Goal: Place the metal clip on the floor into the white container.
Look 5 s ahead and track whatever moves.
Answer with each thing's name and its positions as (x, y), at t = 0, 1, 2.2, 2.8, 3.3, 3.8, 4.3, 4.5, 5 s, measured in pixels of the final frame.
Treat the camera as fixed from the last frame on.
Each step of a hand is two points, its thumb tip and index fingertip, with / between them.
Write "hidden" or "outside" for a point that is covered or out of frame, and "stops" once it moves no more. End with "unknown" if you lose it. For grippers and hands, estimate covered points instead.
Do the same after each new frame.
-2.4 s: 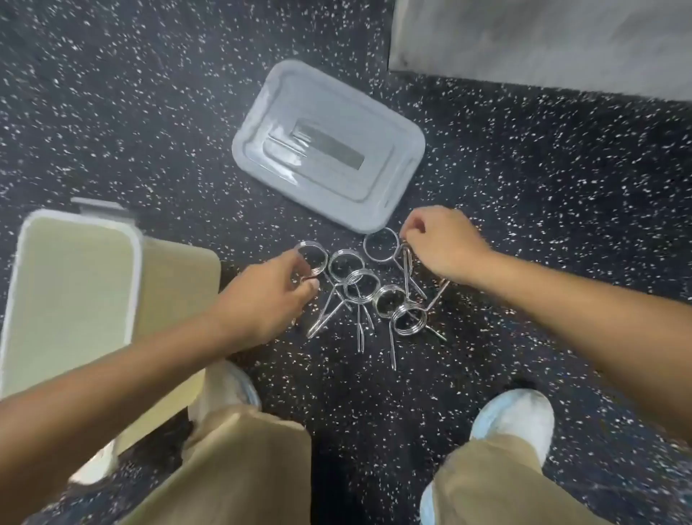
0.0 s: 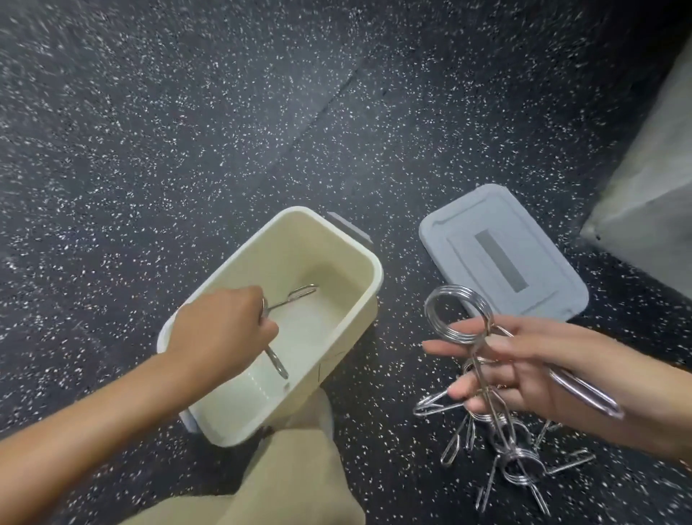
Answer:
metal spring clip: (266, 314) (290, 326) (336, 298) stops
metal spring clip: (476, 333) (330, 277) (371, 253) stops
metal spring clip: (483, 407) (483, 407) (483, 407) (483, 407) (485, 406) (494, 398) (491, 335) (424, 273) (338, 267)
metal spring clip: (524, 467) (524, 467) (524, 467) (524, 467) (524, 466) (562, 479) (568, 434) (556, 414) (522, 381)
left hand: (261, 313)/(252, 320) (282, 321)/(279, 317) (422, 302)/(395, 304) (510, 374)/(485, 366) (476, 383)/(461, 385) (489, 377)/(471, 387) (472, 325)/(457, 348) (403, 277)/(405, 295) (319, 278)/(330, 287)
right hand: (471, 379)/(439, 353) (328, 265)/(340, 292) (376, 240)/(382, 246) (588, 366)/(606, 403) (537, 461)/(542, 448) (579, 473)/(580, 477) (582, 441)/(590, 443) (572, 424)/(579, 423) (537, 391)/(545, 391)

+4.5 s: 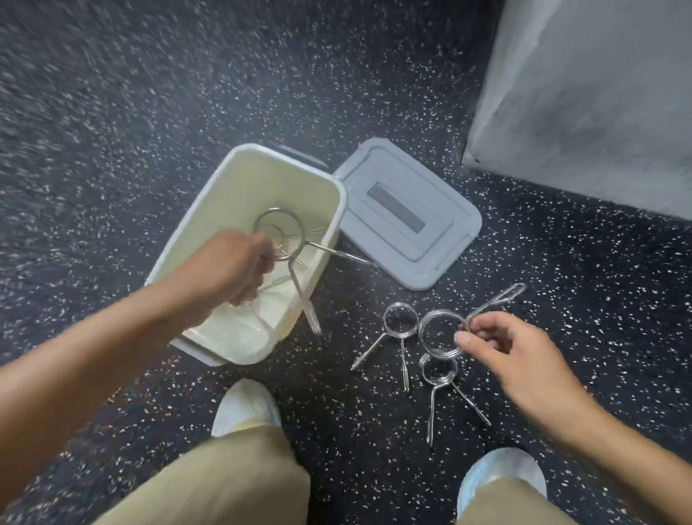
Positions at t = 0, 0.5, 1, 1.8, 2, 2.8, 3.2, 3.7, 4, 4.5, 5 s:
metal spring clip: (398, 328) (398, 328) (398, 328) (398, 328) (398, 328) (398, 328) (398, 328) (398, 328) (402, 324) (397, 319) (372, 289)
metal spring clip: (285, 241) (225, 262) (242, 285) (235, 287) stops
metal spring clip: (440, 377) (440, 377) (440, 377) (440, 377) (440, 377) (440, 377) (440, 377) (440, 377) (437, 369) (437, 362) (446, 343)
metal spring clip: (449, 331) (405, 312) (345, 277) (272, 214) (255, 207) (269, 237) (277, 231) stops
left hand: (269, 252)/(266, 268) (211, 278)/(218, 284) (240, 291)/(235, 307) (200, 248)/(193, 287) (193, 243)/(185, 283) (213, 245)/(203, 283) (250, 237)/(238, 277) (392, 321)/(382, 325) (389, 336)/(393, 317) (383, 324)/(393, 319) (376, 296)/(368, 298)
right hand: (456, 336)/(463, 332) (412, 316)/(419, 314) (347, 278)/(356, 275) (267, 235)/(269, 216) (267, 209)/(255, 207) (277, 227)/(273, 233) (329, 212)/(327, 213) (452, 354)/(457, 353) (481, 422)/(461, 403) (462, 386)/(453, 382) (481, 370)/(467, 368)

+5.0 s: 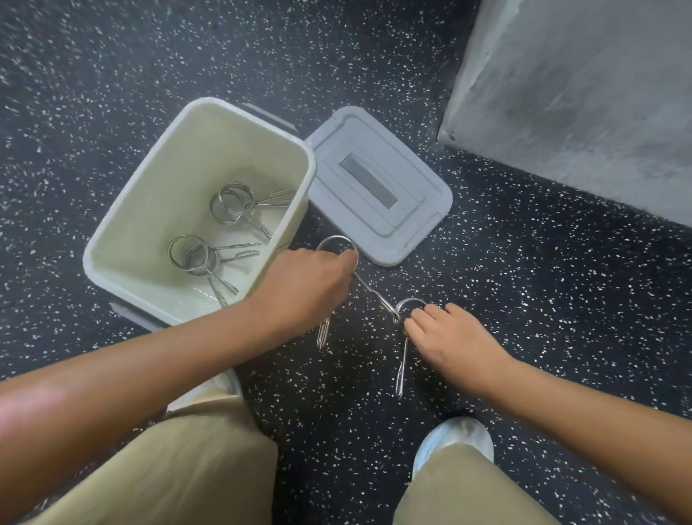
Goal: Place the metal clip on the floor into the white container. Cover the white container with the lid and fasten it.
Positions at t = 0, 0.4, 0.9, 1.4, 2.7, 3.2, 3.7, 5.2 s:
metal spring clip: (339, 262) (228, 223) (196, 254) (205, 255) (183, 247) (183, 247) (183, 247) hidden
metal spring clip: (411, 318) (372, 295) (342, 297) (299, 252) (229, 199) (217, 179) (217, 179) hidden
grey plastic lid with handle: (371, 183) (371, 183) (371, 183) (371, 183) (371, 183) (371, 183) (373, 183) (210, 231)
left hand: (343, 269)/(335, 271) (249, 232)/(229, 236) (194, 247)/(183, 250) (194, 253)/(193, 257) (189, 223)/(173, 239) (204, 221)/(193, 239) (210, 229)/(198, 244) (95, 166)/(86, 198)
right hand: (442, 345)/(429, 342) (405, 318)/(390, 319) (372, 317)/(362, 319) (308, 266)/(320, 268) (250, 198)/(246, 204) (348, 117)/(349, 119) (367, 175)/(383, 166) (198, 202)/(223, 196)

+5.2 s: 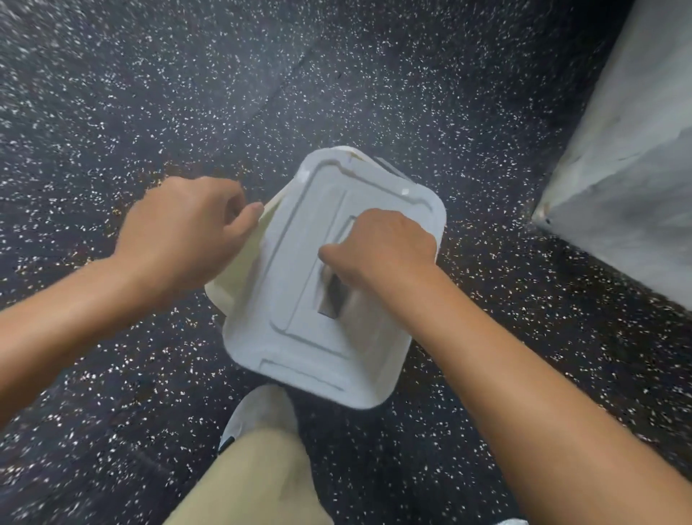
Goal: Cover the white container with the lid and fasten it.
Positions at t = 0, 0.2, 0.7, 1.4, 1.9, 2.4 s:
grey plastic lid with handle: (339, 277) (336, 271) (329, 268) (326, 254) (326, 252) (342, 265)
white plastic container: (319, 271) (319, 271) (319, 271) (319, 271) (320, 263) (336, 274)
left hand: (260, 198)/(238, 223) (252, 213)/(231, 238) (211, 268)/(193, 233) (227, 290)/(218, 287) (226, 292)/(215, 260) (249, 322)/(246, 307)
right hand: (332, 246)/(355, 244) (332, 232)/(353, 237) (340, 225)/(351, 241) (366, 157)/(387, 149) (364, 172)/(396, 185) (374, 173)/(399, 173)

